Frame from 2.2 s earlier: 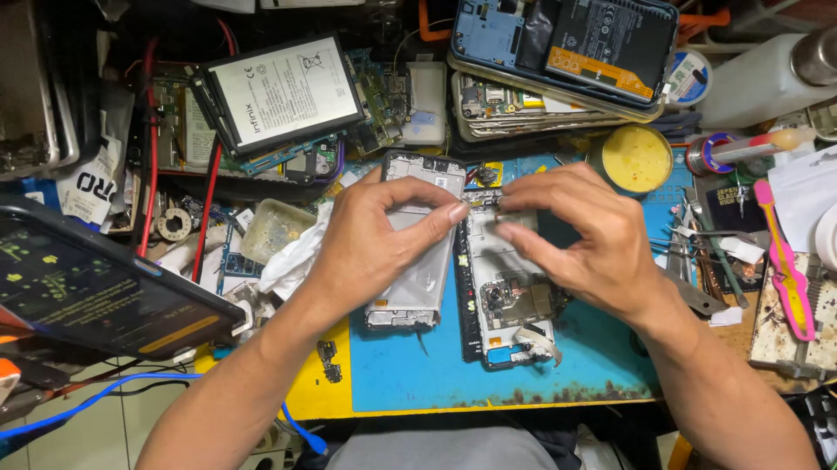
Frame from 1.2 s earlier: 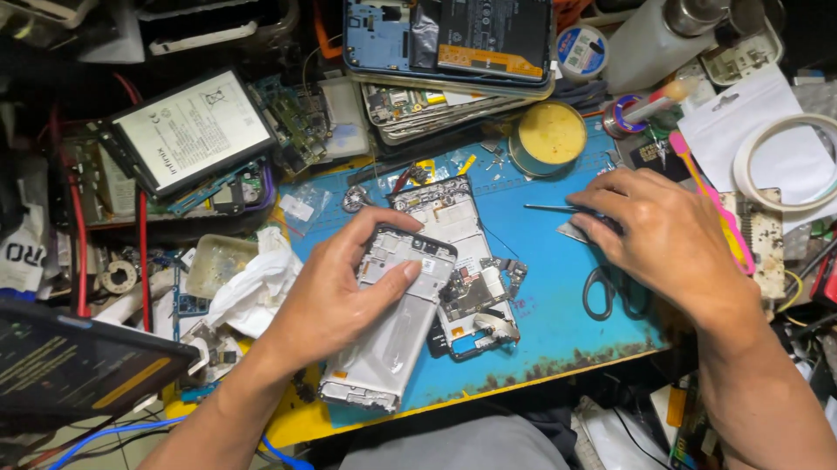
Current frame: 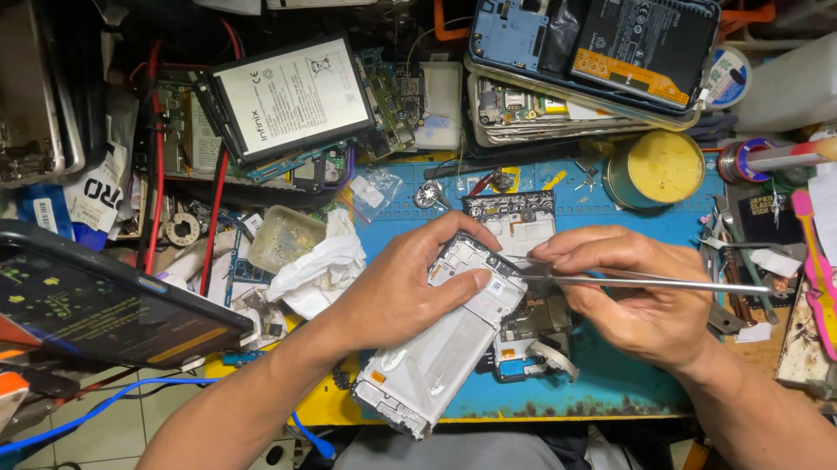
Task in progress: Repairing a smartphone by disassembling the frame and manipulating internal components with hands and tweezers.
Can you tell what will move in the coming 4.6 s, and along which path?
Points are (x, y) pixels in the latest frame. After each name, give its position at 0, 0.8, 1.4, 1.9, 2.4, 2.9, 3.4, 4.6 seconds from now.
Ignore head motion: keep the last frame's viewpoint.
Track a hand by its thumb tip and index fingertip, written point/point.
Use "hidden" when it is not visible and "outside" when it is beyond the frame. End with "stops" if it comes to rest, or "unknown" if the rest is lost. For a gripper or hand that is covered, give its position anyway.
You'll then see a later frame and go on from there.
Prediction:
long metal tweezers: (647, 282) (625, 317) (640, 291) (620, 230) (608, 232) (614, 234) (629, 229) (644, 268)
left hand: (484, 275)/(490, 253) (481, 273)/(487, 249) (485, 271)/(493, 251) (488, 284)/(499, 263) (485, 287)/(499, 268) (488, 286)/(495, 264) (487, 272)/(500, 249) (485, 274)/(511, 255)
right hand: (564, 275)/(565, 267) (544, 293)/(546, 285) (554, 282)/(566, 271) (549, 266)/(581, 233) (540, 267)/(570, 237) (542, 266)/(579, 239) (558, 250)/(595, 226) (544, 273)/(569, 257)

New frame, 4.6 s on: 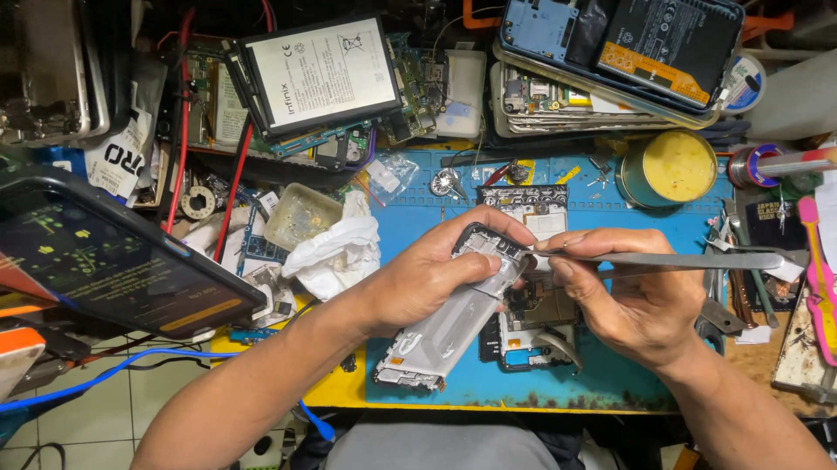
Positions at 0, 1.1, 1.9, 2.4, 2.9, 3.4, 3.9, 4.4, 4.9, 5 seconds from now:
silver phone frame with black rim: (455, 311) (447, 329) (446, 338) (441, 347) (443, 339) (454, 333) (461, 346) (449, 339) (484, 165) (469, 178)
long metal tweezers: (660, 260) (626, 294) (633, 281) (619, 246) (658, 219) (565, 256) (551, 259) (571, 258) (670, 187) (654, 198)
left hand: (501, 261)/(528, 244) (497, 285)/(527, 269) (491, 295)/(528, 269) (491, 302)/(533, 280) (488, 300)/(531, 283) (490, 292)/(546, 240) (523, 280)/(556, 227) (492, 298)/(543, 208) (513, 282)/(552, 240) (519, 272)/(535, 224)
right hand: (558, 264)/(584, 248) (538, 279)/(543, 269) (537, 278)/(551, 260) (542, 275)/(544, 263) (567, 264)/(581, 247) (512, 273)/(526, 250) (520, 270)/(526, 257) (527, 273)/(523, 248) (617, 195)/(612, 197) (598, 204)/(589, 208)

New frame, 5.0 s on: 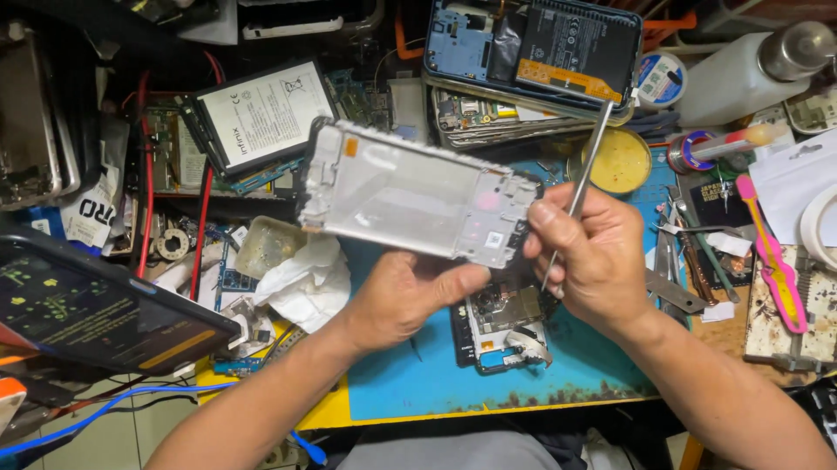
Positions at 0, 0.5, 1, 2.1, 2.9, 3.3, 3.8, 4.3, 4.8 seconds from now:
silver phone frame with black rim: (418, 193) (345, 201) (376, 194) (374, 200) (386, 203) (392, 203) (400, 205) (404, 209) (385, 183)
long metal tweezers: (578, 193) (662, 229) (584, 235) stops
flat metal cutter blade: (674, 292) (654, 287) (638, 283) (500, 251) (507, 251) (521, 258) (543, 257) (549, 257) (544, 227)
left hand: (472, 275)/(485, 229) (437, 239)/(450, 191) (456, 255)/(464, 232) (454, 252)/(474, 222) (460, 263)/(484, 258) (462, 268)/(486, 246) (465, 274)/(490, 260) (468, 276)/(495, 264) (453, 251)/(474, 229)
right hand: (539, 204)/(535, 209) (617, 247)/(631, 233) (626, 280)/(643, 272) (498, 256)/(497, 245) (499, 255)/(499, 244) (497, 256)/(523, 259) (503, 259)/(532, 264) (506, 263)/(531, 263) (509, 235)/(520, 220)

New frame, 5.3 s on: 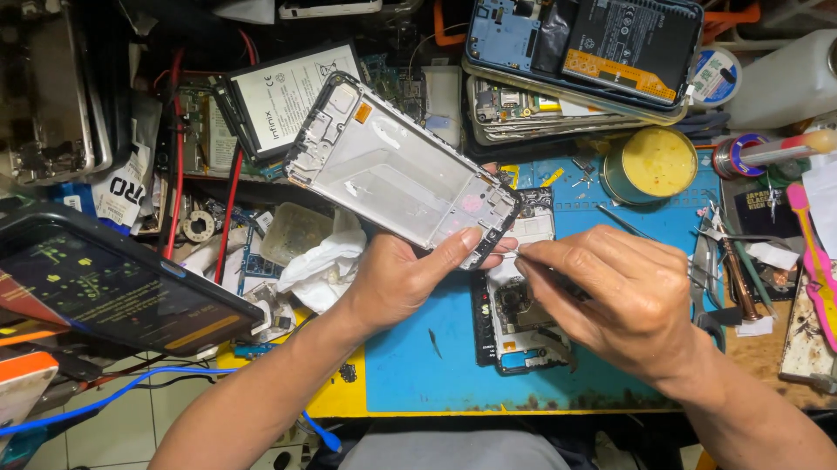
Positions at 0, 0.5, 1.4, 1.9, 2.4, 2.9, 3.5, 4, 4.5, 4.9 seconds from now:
silver phone frame with black rim: (402, 172) (399, 176) (390, 186) (385, 190) (380, 189) (381, 185) (392, 203) (395, 232) (383, 199) (384, 185)
flat metal cutter blade: (521, 255) (514, 251) (501, 241) (495, 237) (496, 234) (503, 230) (517, 239) (519, 242) (523, 266) (582, 227)
left hand: (475, 231)/(500, 210) (476, 231)/(493, 189) (469, 236)/(501, 221) (464, 231)/(501, 217) (458, 226)/(487, 207) (459, 223)/(491, 208) (467, 236)/(491, 220) (476, 245)/(486, 223) (468, 230)/(479, 177) (464, 225)/(493, 196)
right hand: (522, 258)/(523, 249) (520, 259)/(518, 250) (518, 253)/(510, 249) (512, 262)/(503, 249) (506, 258)/(495, 245) (520, 248)/(515, 236) (516, 255)/(527, 242) (509, 253)/(531, 252) (513, 247)/(528, 243) (546, 230)/(554, 227)

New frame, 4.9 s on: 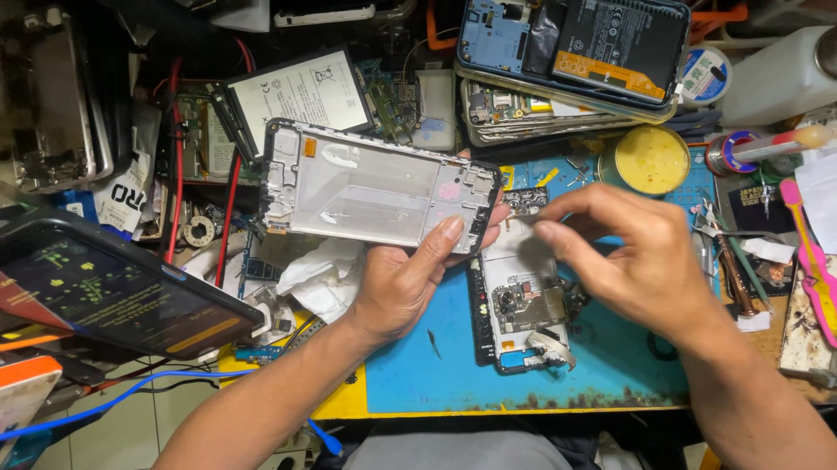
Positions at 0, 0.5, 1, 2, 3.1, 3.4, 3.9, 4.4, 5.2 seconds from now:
silver phone frame with black rim: (379, 188) (397, 197) (417, 223) (412, 194) (412, 192) (405, 189) (366, 187) (376, 249) (406, 285)
flat metal cutter blade: (575, 226) (616, 228) (513, 239) (519, 235) (515, 238) (516, 237) (631, 235) (631, 235) hidden
left hand: (459, 225)/(488, 196) (470, 234)/(504, 219) (485, 259)/(499, 234) (478, 243)/(496, 221) (477, 243)/(493, 224) (474, 236)/(502, 236) (437, 229)/(456, 222) (428, 293)/(445, 292) (410, 322)/(382, 345)
right hand: (540, 229)/(548, 226) (544, 224)/(560, 205) (503, 240)/(510, 230) (511, 237)/(515, 227) (505, 245)/(511, 230) (518, 244)/(524, 230) (567, 325)/(590, 303) unknown

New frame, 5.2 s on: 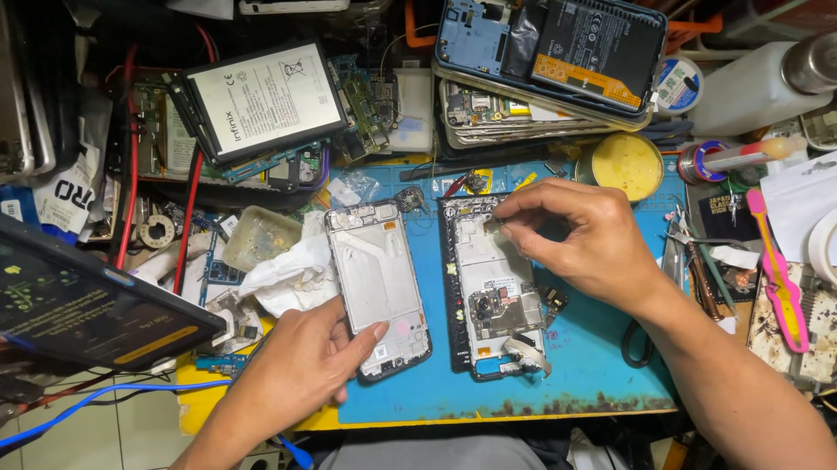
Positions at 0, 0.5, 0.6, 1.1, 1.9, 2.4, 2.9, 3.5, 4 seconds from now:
left hand: (382, 328)/(352, 352) (379, 333)/(327, 364) (384, 342)/(340, 368) (414, 213)/(427, 187) (373, 194)/(385, 176) (381, 198)/(389, 188) (389, 202)/(395, 198) (393, 205)/(399, 201) (398, 207)/(407, 199)
right hand: (504, 230)/(499, 217) (508, 238)/(503, 220) (509, 240)/(504, 222) (500, 224)/(490, 208) (496, 225)/(489, 203) (495, 220)/(490, 197) (495, 221)/(490, 197) (495, 227)/(489, 201) (491, 227)/(482, 205)

